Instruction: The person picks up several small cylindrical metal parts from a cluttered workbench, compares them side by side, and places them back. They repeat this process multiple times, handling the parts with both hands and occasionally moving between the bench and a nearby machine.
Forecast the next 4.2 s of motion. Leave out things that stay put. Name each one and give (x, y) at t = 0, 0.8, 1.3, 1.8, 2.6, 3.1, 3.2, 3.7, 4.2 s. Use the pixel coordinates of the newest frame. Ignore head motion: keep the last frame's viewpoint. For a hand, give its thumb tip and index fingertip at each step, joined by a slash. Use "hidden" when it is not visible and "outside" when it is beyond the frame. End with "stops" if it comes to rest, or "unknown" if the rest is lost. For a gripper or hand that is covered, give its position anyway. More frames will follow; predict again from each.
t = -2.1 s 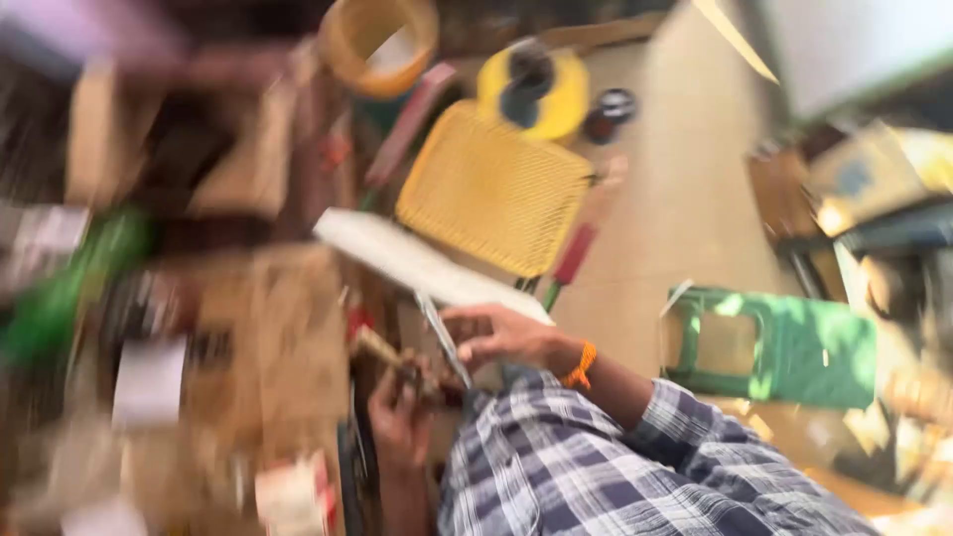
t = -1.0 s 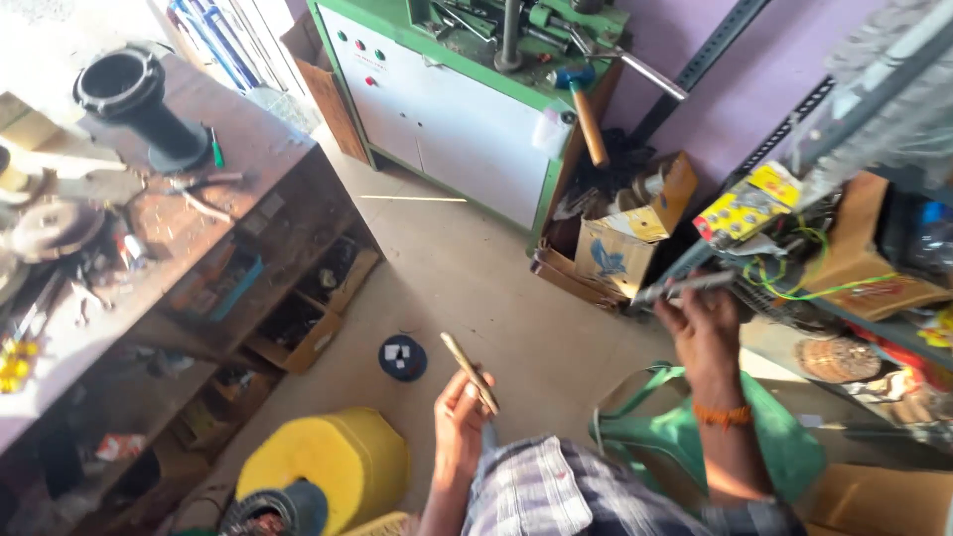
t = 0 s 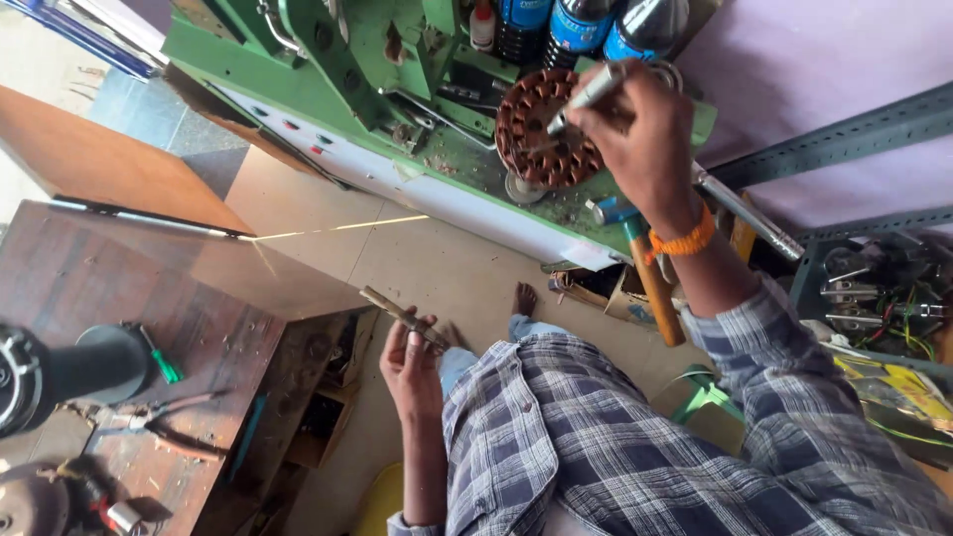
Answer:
worn brass shaft with dark collar: (405, 319) (345, 214) (406, 185) (441, 189) (456, 194) (480, 253) (478, 274) outside outside
silver steel shaft: (587, 98) (578, 111) (685, 263) (540, 261) (542, 230) (552, 260) (547, 269) (534, 486) outside
left hand: (415, 331)/(411, 308) (353, 232)/(356, 210) (406, 208)/(420, 183) (435, 210)/(453, 185) (455, 209)/(463, 185) (490, 266)/(488, 241) (492, 289)/(486, 260) outside outside
right hand: (574, 107)/(588, 86) (557, 126)/(561, 101) (718, 240)/(715, 227) (542, 268)/(531, 247) (550, 216)/(528, 227) (557, 247)/(537, 261) (552, 257)/(536, 271) (531, 426)/(527, 420) outside

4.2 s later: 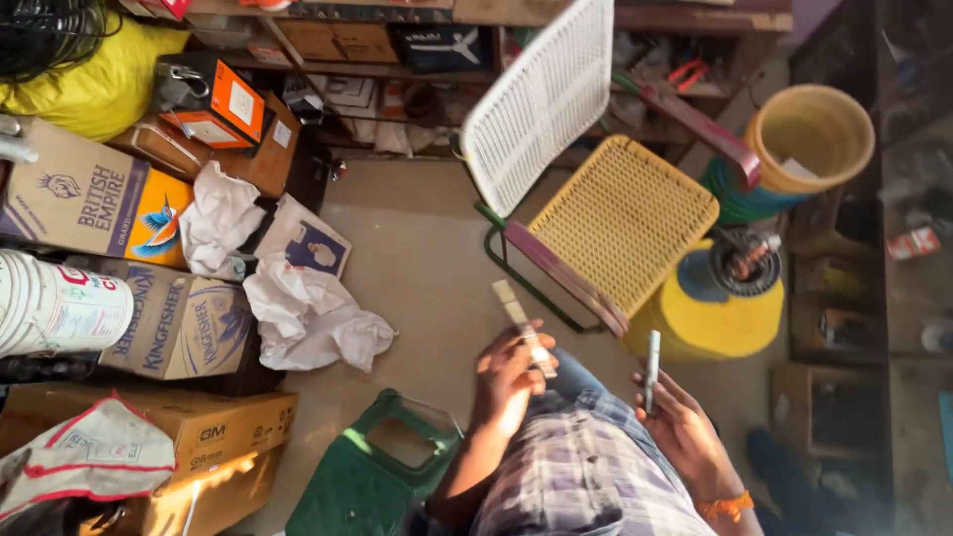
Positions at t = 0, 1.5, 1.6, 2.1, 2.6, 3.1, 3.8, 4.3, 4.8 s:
worn brass shaft with dark collar: (524, 328) outside outside outside outside outside outside outside outside
silver steel shaft: (652, 371) hidden hidden outside hidden hidden hidden hidden hidden
brass shaft with holes: hidden hidden hidden hidden hidden hidden hidden outside (483, 1)
left hand: (524, 346)/(536, 323) outside outside outside outside outside outside outside outside
right hand: (665, 387)/(650, 368) outside outside outside outside outside outside outside outside

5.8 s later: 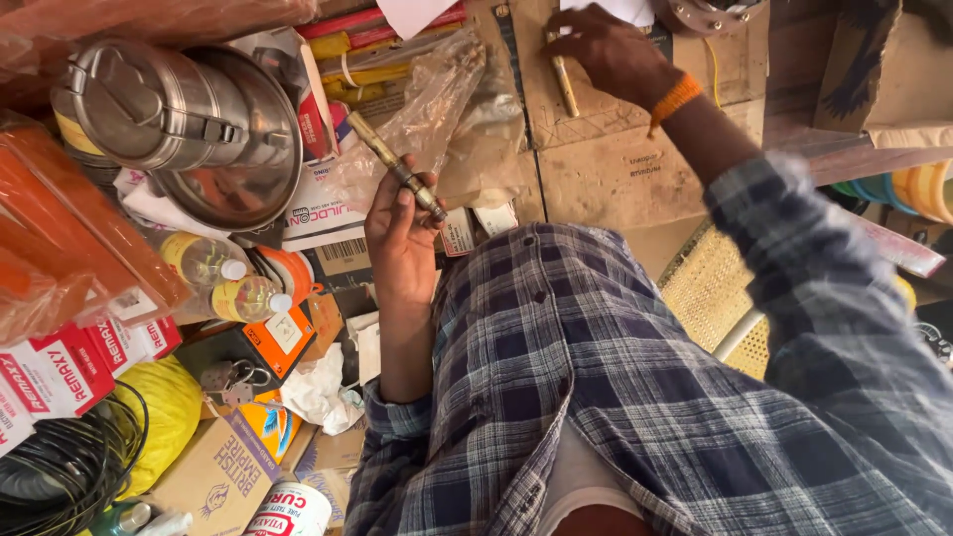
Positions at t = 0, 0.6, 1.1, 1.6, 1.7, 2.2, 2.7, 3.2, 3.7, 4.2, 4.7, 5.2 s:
worn brass shaft with dark collar: (396, 165) (424, 138) (460, 136) (441, 141) (443, 143) (447, 141) (442, 141) (423, 124) (395, 119) (355, 129) (427, 104) (388, 114)
brass shaft with holes: (564, 80) (556, 78) (481, 113) (466, 129) (465, 129) (469, 129) (462, 134) (594, 28) (588, 43) stops
brass shaft with holes: hidden hidden hidden hidden hidden hidden hidden hidden hidden hidden (609, 18) (612, 43)
left hand: (406, 195)/(405, 160) (439, 168)/(441, 133) (466, 173)/(468, 126) (450, 181)/(448, 130) (449, 182)/(447, 129) (454, 179)/(445, 130) (449, 173)/(448, 133) (429, 154)/(432, 114) (405, 148)/(406, 114) (367, 154)/(362, 121) (434, 133)/(435, 99) (397, 142)/(393, 107)
right hand: (575, 58)/(550, 56) (568, 105)/(556, 91) (506, 151)/(495, 111) (496, 160)/(481, 124) (497, 161)/(480, 126) (500, 160)/(486, 127) (493, 163)/(476, 131) (591, 57)/(598, 36) outside outside (602, 43)/(610, 33) outside

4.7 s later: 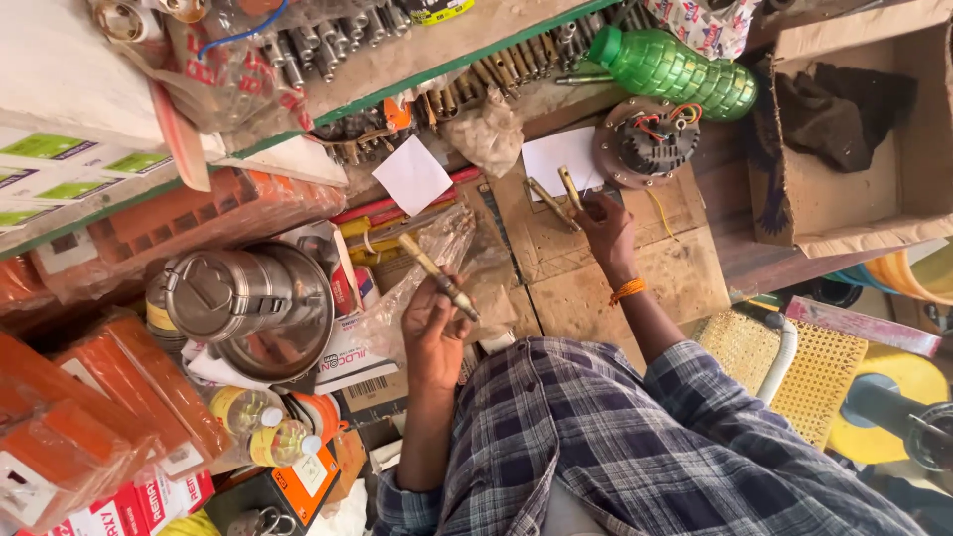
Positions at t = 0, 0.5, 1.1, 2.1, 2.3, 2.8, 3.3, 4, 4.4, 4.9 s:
worn brass shaft with dark collar: (438, 277) (408, 286) (400, 280) (511, 291) (503, 286) (491, 293) (498, 296) (455, 298) (444, 296) (432, 297)
brass shaft with holes: (551, 204) (551, 204) (551, 204) (551, 204) (551, 204) (551, 204) (551, 204) (551, 204) (551, 204) (573, 222)
brass shaft with holes: (572, 192) (577, 211) (577, 211) (577, 211) (577, 211) (577, 211) (577, 211) (577, 211) (572, 196) (580, 218)
brass shaft with holes: hidden hidden (558, 82) (517, 300) (515, 298) (497, 315) (510, 316) (568, 302) stops
left hand: (445, 299)/(443, 272) (416, 307)/(411, 279) (415, 305)/(412, 279) (510, 317)/(510, 284) (507, 313)/(502, 278) (499, 322)/(488, 288) (500, 323)/(495, 290) (464, 320)/(458, 289) (454, 319)/(446, 289) (443, 324)/(434, 293)
right hand: (572, 207)/(577, 197) (554, 74)/(564, 73) (614, 82)/(614, 71) (537, 295)/(525, 272) (538, 289)/(526, 272) (525, 302)/(514, 280) (536, 310)/(523, 281) (606, 230)/(601, 225) (582, 207)/(585, 197) (579, 237)/(585, 212)

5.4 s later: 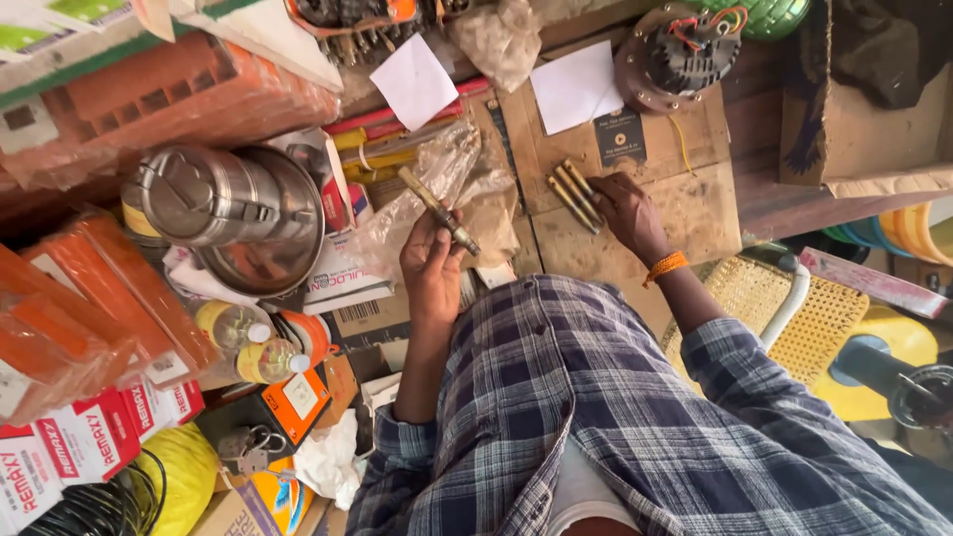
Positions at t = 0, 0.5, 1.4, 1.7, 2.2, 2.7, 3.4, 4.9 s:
worn brass shaft with dark collar: (439, 210) (435, 209) (421, 202) (409, 202) (421, 207) (448, 213) (481, 205) (439, 211)
brass shaft with holes: (578, 195) (541, 219) stops
brass shaft with holes: (584, 185) (564, 211) stops
brass shaft with holes: hidden hidden hidden hidden hidden (553, 47) (489, 193) (518, 148)
left hand: (444, 234)/(439, 205) (441, 230)/(434, 203) (427, 222)/(422, 198) (415, 221)/(411, 196) (426, 227)/(419, 202) (444, 222)/(440, 193) (484, 230)/(484, 197) (448, 231)/(444, 206)
right hand: (596, 197)/(591, 179) (592, 156)/(585, 147) (567, 36)/(566, 44) outside outside outside (503, 188)/(496, 170) (542, 152)/(529, 142)

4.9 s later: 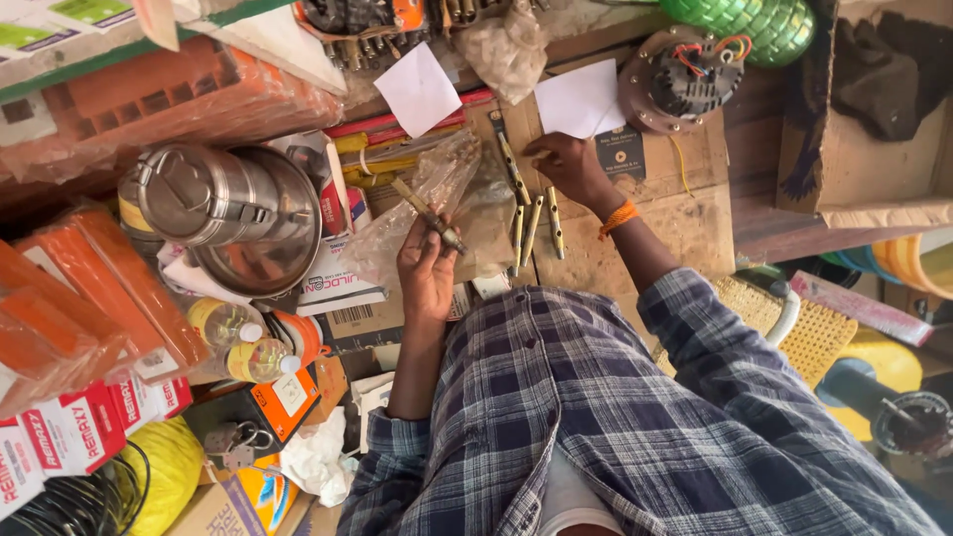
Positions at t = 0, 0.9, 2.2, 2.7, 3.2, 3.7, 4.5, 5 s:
worn brass shaft with dark collar: (427, 214) (434, 224) (413, 213) (405, 220) (404, 222) (399, 222) (464, 191) (459, 218)
brass shaft with holes: (509, 156) (542, 156) stops
brass shaft with holes: hidden hidden hidden hidden hidden (541, 14) (474, 178) (474, 207)
left hand: (435, 236)/(433, 210) (437, 243)/(433, 217) (418, 234)/(414, 210) (410, 235)/(404, 213) (409, 239)/(402, 215) (408, 240)/(401, 216) (471, 218)/(459, 179) (466, 247)/(453, 203)
right hand: (534, 161)/(522, 150) (546, 17)/(543, 1) outside (523, 10)/outside outside (537, 19)/(529, 16) (492, 201)/(481, 176) (496, 227)/(481, 203)

